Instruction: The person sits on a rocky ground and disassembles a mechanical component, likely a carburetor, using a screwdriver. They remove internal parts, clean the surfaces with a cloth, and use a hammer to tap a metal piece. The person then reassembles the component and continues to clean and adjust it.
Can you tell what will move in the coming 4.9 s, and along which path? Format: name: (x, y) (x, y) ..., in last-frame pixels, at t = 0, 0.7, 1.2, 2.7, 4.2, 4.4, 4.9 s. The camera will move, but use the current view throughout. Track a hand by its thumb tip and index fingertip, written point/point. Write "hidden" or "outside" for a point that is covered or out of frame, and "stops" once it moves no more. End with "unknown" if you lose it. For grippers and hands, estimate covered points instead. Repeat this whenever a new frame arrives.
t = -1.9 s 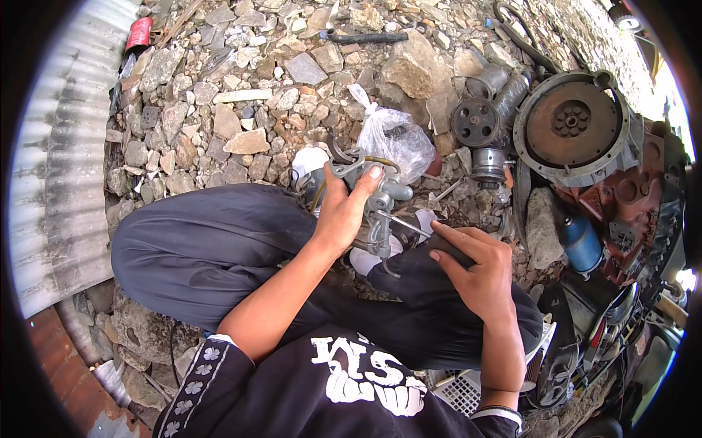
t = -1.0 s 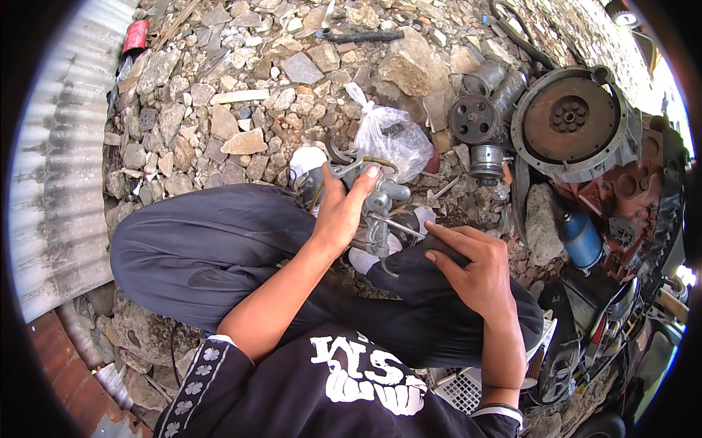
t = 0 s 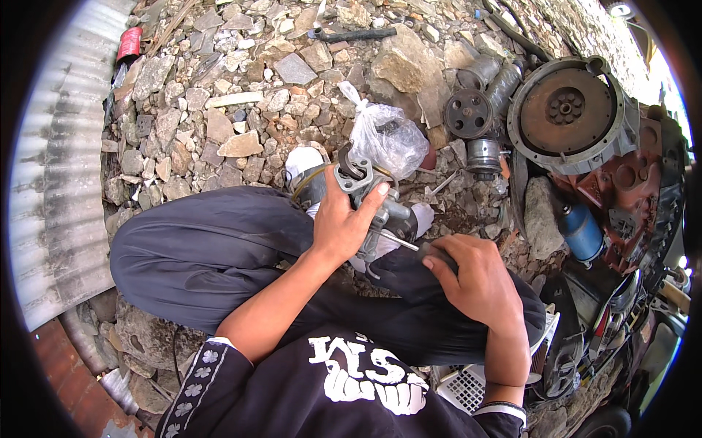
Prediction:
dark-handled screwdriver: (422, 251) (399, 250) (403, 247) (405, 235) (406, 233) (407, 229) (418, 227)
gray metal pump housing with lever arm: (354, 178) (335, 171) (344, 182) (340, 165) (339, 167) (338, 164) (343, 170)
pump body with diaphragm, bowl and hose: (384, 217) (361, 209) (365, 215) (365, 203) (365, 204) (365, 201) (371, 206)
left hand: (383, 187)/(355, 171) (361, 176)/(331, 162) (366, 178)/(336, 170) (363, 165)/(338, 159) (366, 168)/(323, 157) (364, 166)/(321, 154) (366, 165)/(343, 156)
right hand: (431, 261)/(437, 250) (401, 264)/(410, 247) (406, 261)/(408, 235) (415, 247)/(425, 235) (417, 243)/(427, 226) (418, 239)/(426, 219) (436, 232)/(437, 219)

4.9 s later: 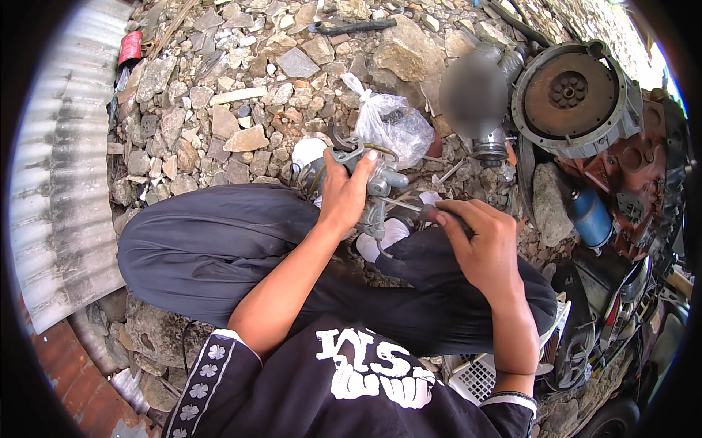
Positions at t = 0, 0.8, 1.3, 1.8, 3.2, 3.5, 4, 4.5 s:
dark-handled screwdriver: (426, 211) (424, 214) (426, 212) (425, 213) (418, 224) stops
left hand: (372, 152)/(349, 145) (358, 145)/(346, 136) (359, 144)/(346, 133) (357, 144)/(346, 134) (368, 159)/(343, 151) (367, 157)/(337, 148) (367, 155)/(333, 148) (366, 155)/(340, 147)
right hand: (444, 216)/(445, 203) (437, 226)/(440, 203) (440, 225)/(442, 202) (438, 226)/(441, 204) (429, 239)/(433, 220) stops

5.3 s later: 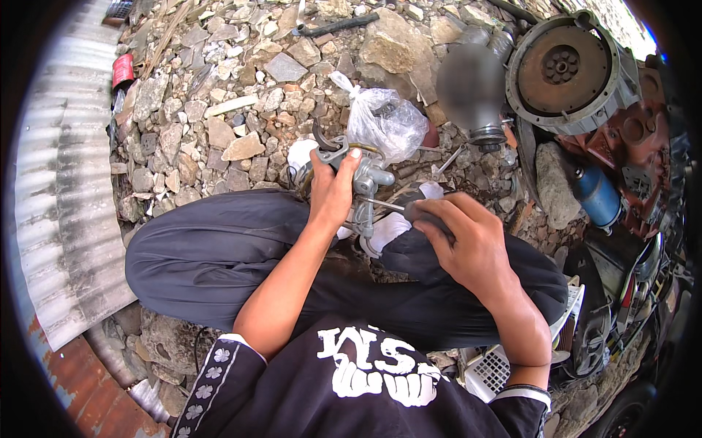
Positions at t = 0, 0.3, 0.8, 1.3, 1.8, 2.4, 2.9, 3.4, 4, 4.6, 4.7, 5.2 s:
dark-handled screwdriver: (410, 211) (411, 213) (410, 209) (411, 210) (413, 211) (414, 211) (410, 213) (426, 172) (429, 181) (433, 183) stops
pump body with diaphragm, bowl and hose: (366, 192) (367, 191) (365, 189) (367, 191) (370, 193) (369, 190) (371, 191) (371, 181) (391, 182) stops
left hand: (353, 151)/(321, 148) (352, 152)/(316, 150) (351, 151)/(317, 150) (351, 153)/(333, 144) (356, 153)/(324, 151) (353, 152)/(320, 151) (359, 153)/(324, 150) (353, 142)/(336, 137) (350, 142)/(330, 145) (353, 143)/(335, 133) stops
right hand: (423, 228)/(425, 206) (434, 237)/(438, 219) (423, 229)/(428, 206) (423, 218)/(434, 206) (427, 222)/(431, 204) (432, 229)/(435, 211) (416, 227)/(423, 207) (396, 212)/(412, 189) (381, 219)/(399, 194) (385, 222)/(403, 194) (386, 223)/(407, 196) (392, 216)/(413, 198)

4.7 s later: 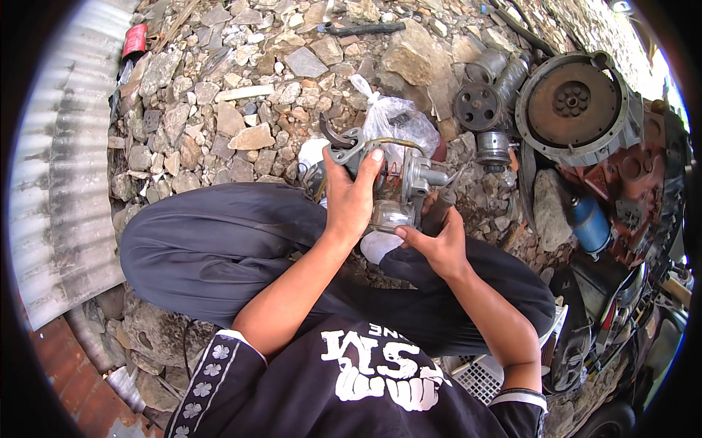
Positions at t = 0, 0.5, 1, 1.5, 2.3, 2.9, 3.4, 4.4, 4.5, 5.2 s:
dark-handled screwdriver: (445, 197) (449, 194) (452, 196) (437, 193) (400, 185) (395, 183) (427, 174) (414, 119) (412, 119) (457, 195)
gray metal pump housing with lever arm: (352, 152) (352, 151) (368, 156) (366, 159) (348, 155) (352, 161) (339, 157) (316, 145) (316, 145) (373, 158)
pump body with diaphragm, bowl and hose: (404, 189) (408, 190) (413, 189) (413, 184) (395, 158) (393, 162) (383, 167) (352, 156) (352, 156) (416, 180)
left hand: (377, 151)/(354, 136) (378, 155)/(353, 135) (412, 173)/(375, 136) (415, 180)/(372, 138) (384, 166)/(351, 137) (380, 169)/(353, 143) (363, 158)/(342, 137) (319, 145)/(331, 132) (320, 146)/(331, 132) (411, 172)/(377, 137)
right hand: (396, 231)/(417, 206) (402, 224)/(423, 209) (409, 224)/(426, 202) (400, 224)/(426, 189) (404, 201)/(412, 180) (398, 197)/(408, 181) (411, 185)/(410, 179) (406, 125)/(412, 122) (406, 125)/(412, 121) (404, 218)/(436, 167)

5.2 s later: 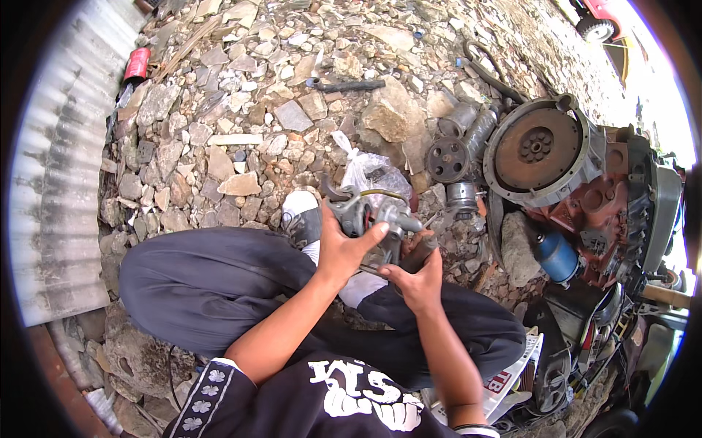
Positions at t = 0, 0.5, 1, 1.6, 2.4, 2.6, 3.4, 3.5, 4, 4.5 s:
dark-handled screwdriver: (426, 243) (432, 239) (426, 238) (411, 262) (444, 244) (442, 239) (453, 209) (447, 206) (443, 207) (449, 209)
gray metal pump housing with lever arm: (351, 212) (343, 213) (340, 213) (354, 224) (337, 274) (276, 222) (306, 169) (302, 170) (306, 175) (308, 173)
pump body with diaphragm, bowl and hose: (388, 231) (391, 243) (391, 246) (375, 251) (376, 247) (386, 241) (421, 230) (415, 229) (410, 230) (417, 232)
red coil spring: hidden (377, 223) (380, 225) (375, 224) (369, 223) (382, 222) (415, 207) (408, 206) (400, 209) (409, 210)
left hand: (384, 225)/(355, 193) (382, 236)/(349, 189) (379, 238)/(350, 198) (387, 251)/(366, 195) (433, 345)/(376, 202) (331, 264)/(325, 143) (304, 145)/(316, 153) (302, 149)/(308, 155) (308, 163)/(298, 158) (308, 172)/(303, 161)
right hand: (378, 265)/(407, 219) (392, 259)/(404, 226) (399, 258)/(394, 226) (382, 251)/(368, 235) (394, 250)/(371, 232) (404, 244)/(378, 231) (441, 234)/(419, 221) (435, 233)/(414, 219) (428, 238)/(407, 220) (437, 236)/(414, 221)

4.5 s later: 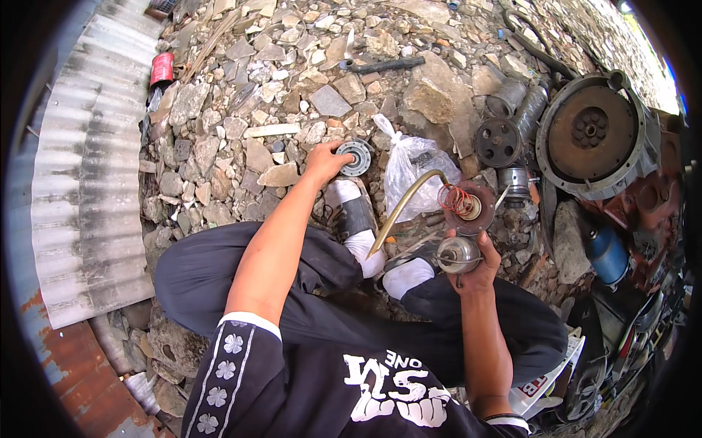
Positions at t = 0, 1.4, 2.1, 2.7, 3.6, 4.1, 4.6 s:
dark-handled screwdriver: (499, 200) (476, 225) (483, 217) (523, 213) (505, 219) (502, 220) (513, 225)
gray metal pump housing with lever arm: (352, 158) (372, 162) (372, 162) (372, 162) (372, 162) (372, 162) hidden
pump body with diaphragm, bowl and hose: (465, 224) (438, 225) (445, 221) (483, 213) (470, 223) (466, 223) (475, 227)
red coil spring: (456, 200) (444, 209) (413, 207) hidden hidden (425, 160) (490, 205)
left hand: (351, 158)/(346, 145) (444, 232)/(464, 198) (430, 187)/(445, 170) (378, 208)/(385, 190) (419, 173)/(410, 165) (428, 161)/(421, 155) (467, 228)/(497, 192)
right hand: (485, 231)/(463, 212) (453, 230)/(446, 205) (459, 232)/(449, 207) (497, 223)/(480, 204) (484, 233)/(473, 209) (480, 233)/(469, 208) (490, 241)/(477, 206)

